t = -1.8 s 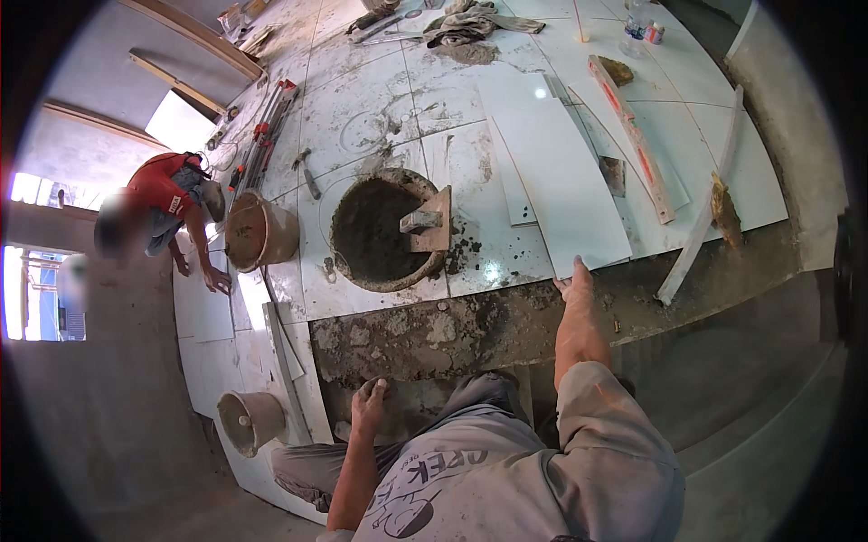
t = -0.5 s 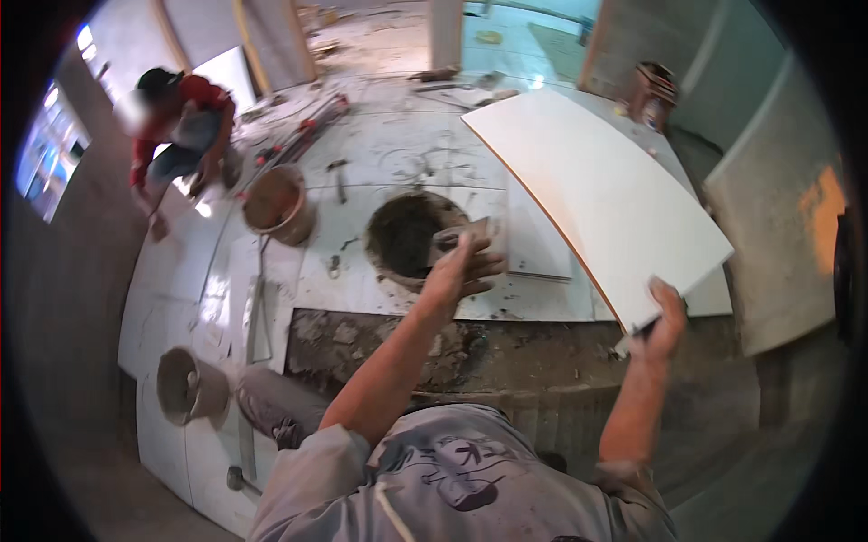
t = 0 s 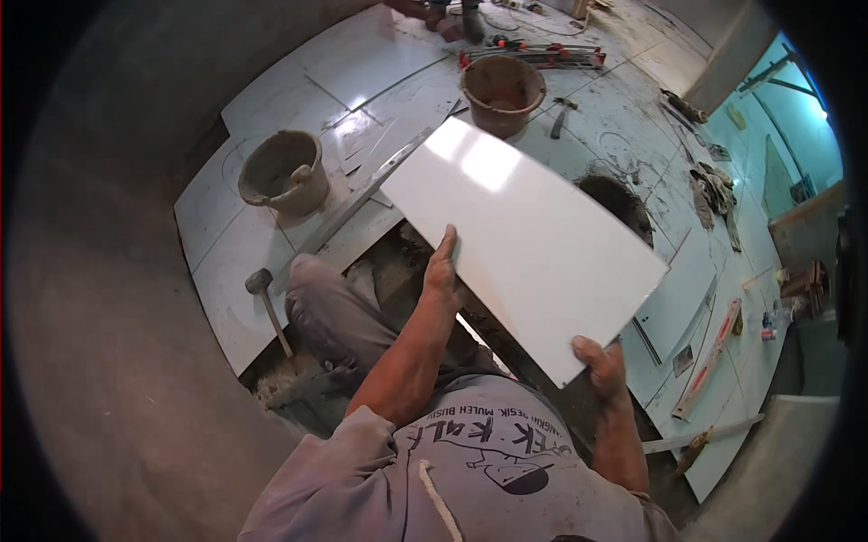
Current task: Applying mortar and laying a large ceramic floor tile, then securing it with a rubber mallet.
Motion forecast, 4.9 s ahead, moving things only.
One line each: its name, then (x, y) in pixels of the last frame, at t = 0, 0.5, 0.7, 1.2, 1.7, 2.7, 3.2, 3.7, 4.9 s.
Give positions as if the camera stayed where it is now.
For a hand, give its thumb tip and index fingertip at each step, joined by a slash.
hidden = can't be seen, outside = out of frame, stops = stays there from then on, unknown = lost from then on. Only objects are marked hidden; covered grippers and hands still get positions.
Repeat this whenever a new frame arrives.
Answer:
large white rectangular ceramic tile: (522, 241) (491, 263) (489, 265) (486, 271) (486, 273) (474, 281) stops
left hand: (455, 227)/(475, 228) (456, 259)/(462, 266) (457, 262)/(462, 270) (458, 270)/(461, 275) (460, 272)/(461, 280) (437, 277)/(438, 286) (431, 279)/(431, 290) (430, 281)/(431, 289) (444, 278)/(443, 284)
right hand: (584, 341)/(575, 333) (539, 343)/(534, 334) (538, 340)/(534, 333) (539, 333)/(535, 330) (537, 337)/(533, 336) (529, 341)/(530, 353) (527, 321)/(557, 308) (515, 323)/(551, 310) (524, 328)/(555, 310)

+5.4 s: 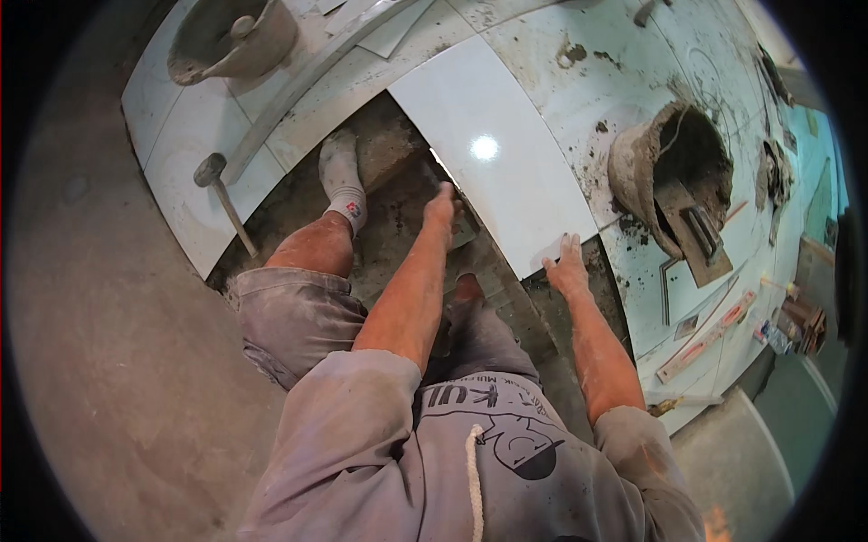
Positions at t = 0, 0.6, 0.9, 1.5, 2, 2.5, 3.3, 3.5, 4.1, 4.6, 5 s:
rubber mallet with wooden handle: (225, 202) (225, 202) (225, 202) (225, 202) (225, 202) (225, 202) (227, 201) (244, 213) (537, 271) (509, 210) (468, 120)
left hand: (451, 184)/(456, 195) (483, 206)/(480, 198) (492, 184)/(475, 177) (457, 172)/(471, 175) (373, 175)/(356, 151) (271, 232)/(254, 235) (239, 227)/(249, 228) (269, 246)/(272, 242) (361, 135)/(350, 110) (412, 108)/(405, 74) (448, 96)/(438, 60)
right hand: (545, 261)/(570, 234) (548, 257)/(570, 227) (550, 244)/(574, 221) (532, 224)/(531, 183) (497, 222)/(518, 204) (449, 226)/(470, 212) (351, 237)/(366, 228) (332, 271)/(344, 258) (525, 265)/(524, 267) (505, 211)/(504, 223) (467, 129)/(477, 147)

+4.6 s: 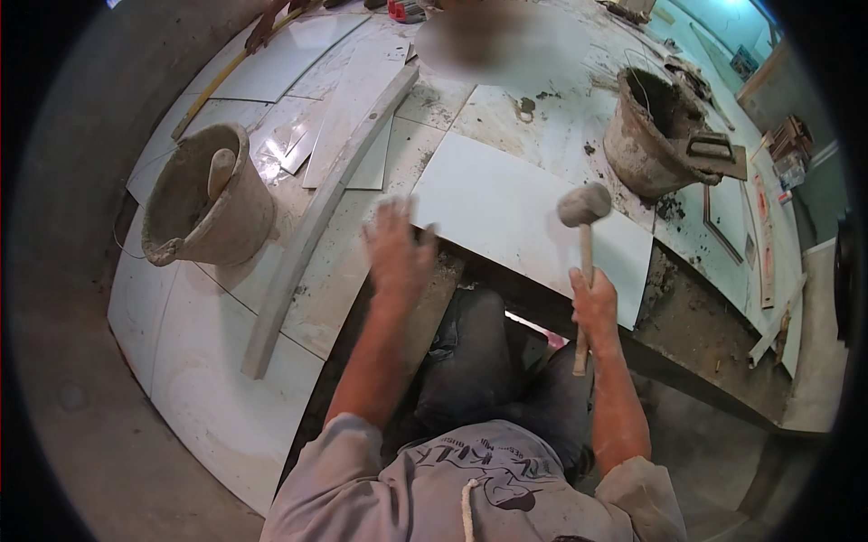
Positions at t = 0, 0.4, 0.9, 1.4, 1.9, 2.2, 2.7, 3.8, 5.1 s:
rubber mallet with wooden handle: (586, 257) (504, 181) (477, 173) (479, 171) (646, 321) (621, 394) (613, 377) (521, 175) (607, 222)
left hand: (430, 229)/(405, 198) (452, 207)/(422, 179) (453, 185)/(435, 159) (448, 171)/(439, 149) (440, 168)/(432, 146) (441, 168)/(434, 146) (442, 164)/(435, 142) (444, 162)/(432, 139) (557, 197)/(559, 175)
right hand: (577, 270)/(581, 286) (504, 202)/(519, 220) (479, 186)/(497, 192) (478, 185)/(495, 195) (643, 330)/(624, 338) (630, 397)/(611, 395) (618, 381)/(600, 379) (511, 197)/(526, 209) (587, 242)/(597, 255)

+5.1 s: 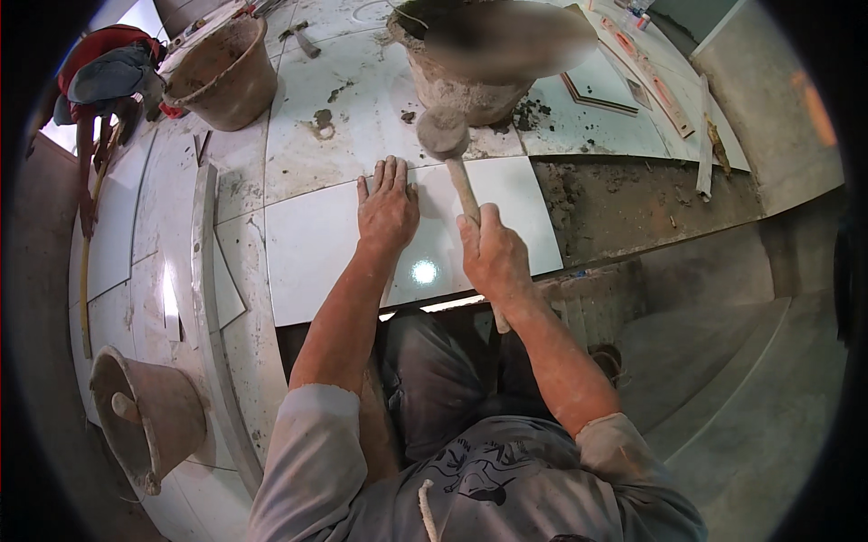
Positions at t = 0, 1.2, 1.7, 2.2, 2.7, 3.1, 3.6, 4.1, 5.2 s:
rubber mallet with wooden handle: (465, 195) (452, 199) (486, 232) (530, 261) (458, 207) (447, 202) (444, 209) (395, 215) (387, 222)
left hand: (410, 186)/(399, 161) (411, 182)/(400, 156) (417, 187)/(393, 156) (398, 321)/(388, 243) (390, 304)/(386, 241) (387, 302)/(386, 239) (393, 301)/(389, 237) stops
right hand: (460, 222)/(481, 226) (454, 218)/(474, 218) (488, 253)/(503, 259) (531, 287)/(540, 296) (455, 222)/(474, 226) (447, 223)/(466, 224) (445, 230)/(461, 234) (400, 230)/(421, 229) (392, 238)/(412, 235)

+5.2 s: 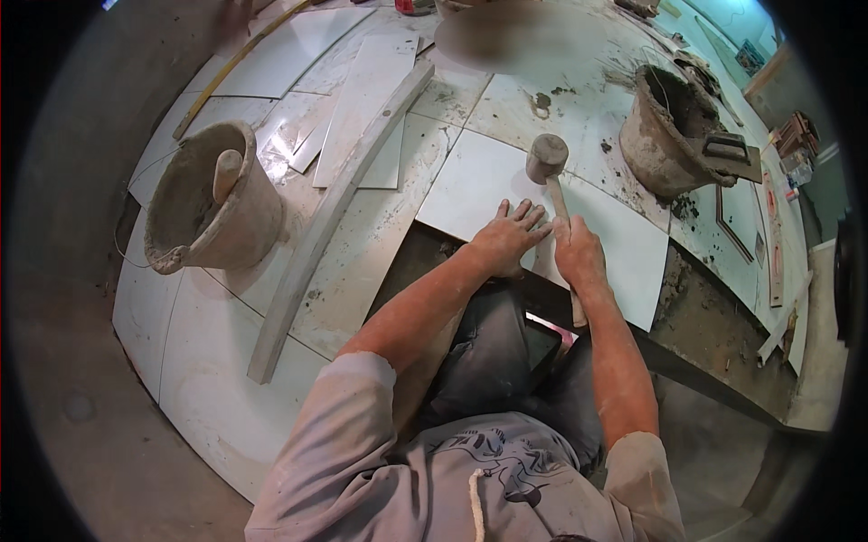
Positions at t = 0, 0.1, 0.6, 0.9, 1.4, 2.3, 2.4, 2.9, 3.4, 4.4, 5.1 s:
rubber mallet with wooden handle: (559, 207) (546, 200) (525, 198) (606, 251) (650, 255) (577, 209) (581, 213) (627, 295) (622, 229) (720, 269) (720, 269)
left hand: (518, 272)/(547, 225) (514, 272)/(542, 228) (506, 277)/(524, 240) (511, 274)/(548, 224) (508, 276)/(546, 224) (510, 276)/(547, 226) (510, 280)/(545, 228) (481, 211)/(472, 172) (463, 196)/(457, 167) (446, 191)/(443, 167) (453, 185)/(448, 165)
right hand: (557, 220)/(568, 231) (548, 214)/(558, 225) (529, 224)/(542, 231) (595, 268)/(598, 279) (639, 263)/(640, 274) (573, 222)/(583, 233) (578, 229)/(585, 240) (621, 307)/(618, 323) (619, 250)/(631, 258) (642, 240)/(659, 234) (552, 187)/(573, 174)

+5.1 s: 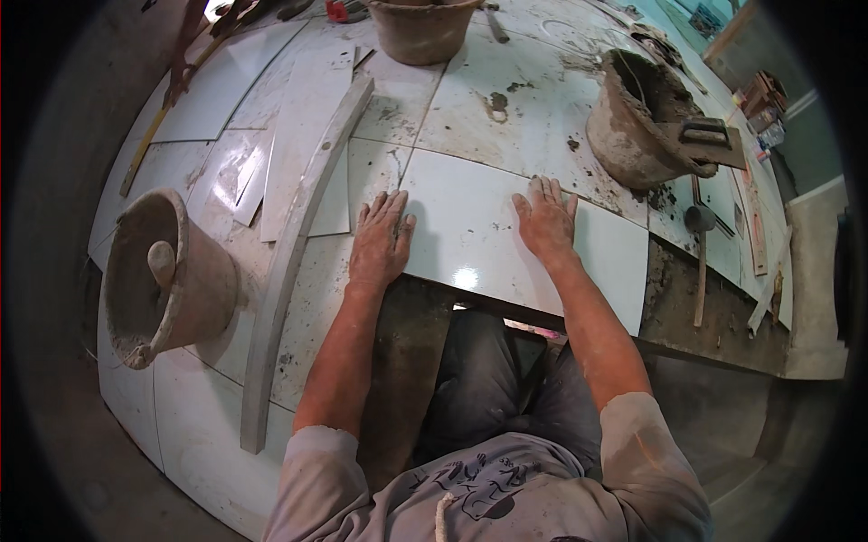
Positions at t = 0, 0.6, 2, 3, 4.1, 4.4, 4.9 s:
left hand: (411, 218)/(402, 194) (414, 224)/(409, 196) (349, 193)/(359, 175) (371, 196)/(374, 186) (345, 191)/(353, 180) (354, 191)/(360, 180) (351, 185)/(359, 175)
right hand: (518, 198)/(540, 179) (422, 170)/(433, 144) (449, 349)/(444, 329) (505, 316)/(513, 320) (453, 368)/(454, 341) (496, 367)/(502, 369) (693, 392)/(698, 384)

